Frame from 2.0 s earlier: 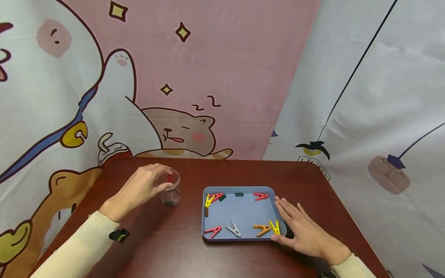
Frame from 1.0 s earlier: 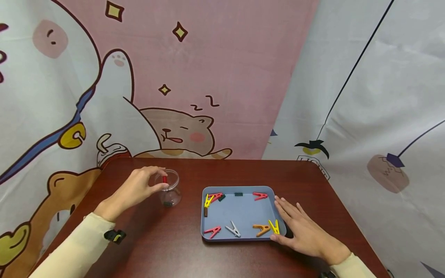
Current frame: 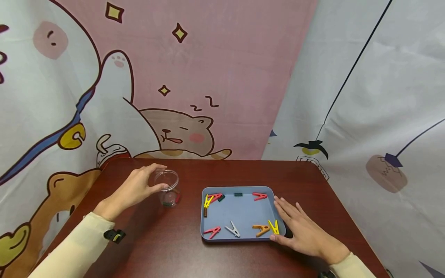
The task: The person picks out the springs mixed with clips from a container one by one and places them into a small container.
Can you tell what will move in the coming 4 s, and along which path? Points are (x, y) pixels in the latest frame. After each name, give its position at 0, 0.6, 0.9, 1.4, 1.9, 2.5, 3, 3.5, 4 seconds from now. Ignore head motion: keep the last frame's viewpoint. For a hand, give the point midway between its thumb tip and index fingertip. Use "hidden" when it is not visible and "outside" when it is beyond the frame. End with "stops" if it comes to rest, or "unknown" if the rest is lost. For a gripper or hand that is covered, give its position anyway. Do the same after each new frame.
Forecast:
left hand: (171, 177) (171, 178) (172, 178) (183, 182) (200, 191) (210, 202) (213, 209) (212, 213) (212, 216)

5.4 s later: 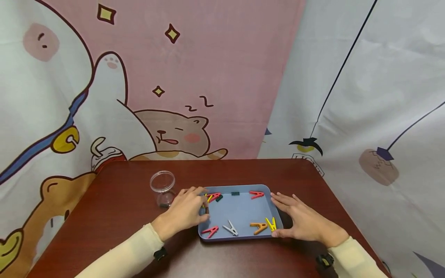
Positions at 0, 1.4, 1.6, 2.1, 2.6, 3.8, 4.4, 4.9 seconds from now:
brown spring: (207, 210) (188, 182) (180, 179) (169, 177) (161, 177) (172, 193) stops
left hand: (213, 214) (193, 185) (185, 181) (174, 179) (166, 180) stops

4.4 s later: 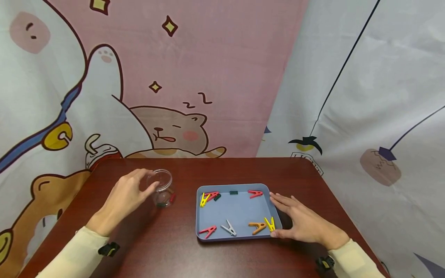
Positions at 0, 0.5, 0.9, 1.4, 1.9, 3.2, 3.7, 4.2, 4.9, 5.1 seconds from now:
left hand: (160, 180) (160, 180) (166, 179) (181, 183) (201, 191) (225, 196) (227, 199) (224, 200) stops

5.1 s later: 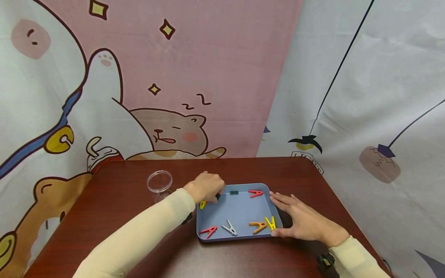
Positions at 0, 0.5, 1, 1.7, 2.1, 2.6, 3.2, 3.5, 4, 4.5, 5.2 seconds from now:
dark green spring: (218, 196) (219, 195) (219, 194) (214, 192) (207, 185) (191, 178) (171, 175) (163, 176) (155, 176) (153, 177) (154, 181)
left hand: (223, 200) (225, 199) (225, 198) (219, 195) (211, 188) (195, 181) (175, 177) (167, 177) (159, 178) stops

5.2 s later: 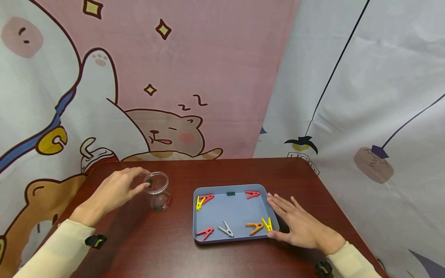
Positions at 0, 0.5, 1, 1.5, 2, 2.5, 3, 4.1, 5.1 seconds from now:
dark green spring: (150, 183) (158, 206) (158, 206) (158, 206) (158, 206) hidden hidden hidden hidden
left hand: (153, 180) (153, 180) (154, 180) (161, 179) (170, 181) (183, 183) (201, 186) (226, 194) (240, 197)

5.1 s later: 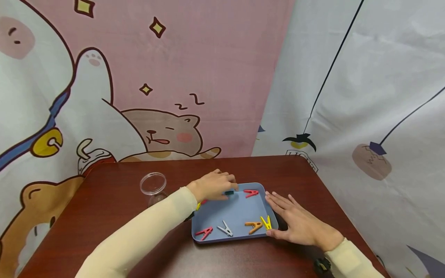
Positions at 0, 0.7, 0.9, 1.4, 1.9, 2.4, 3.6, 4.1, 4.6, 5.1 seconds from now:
dark green spring: (229, 193) (230, 192) (230, 192) (231, 193) (229, 193) (231, 193) (208, 196) (191, 191) (174, 184) (159, 182)
left hand: (238, 196) (238, 193) (238, 193) (238, 193) (234, 196) (235, 196) (213, 198) (196, 193) (178, 185) (165, 183)

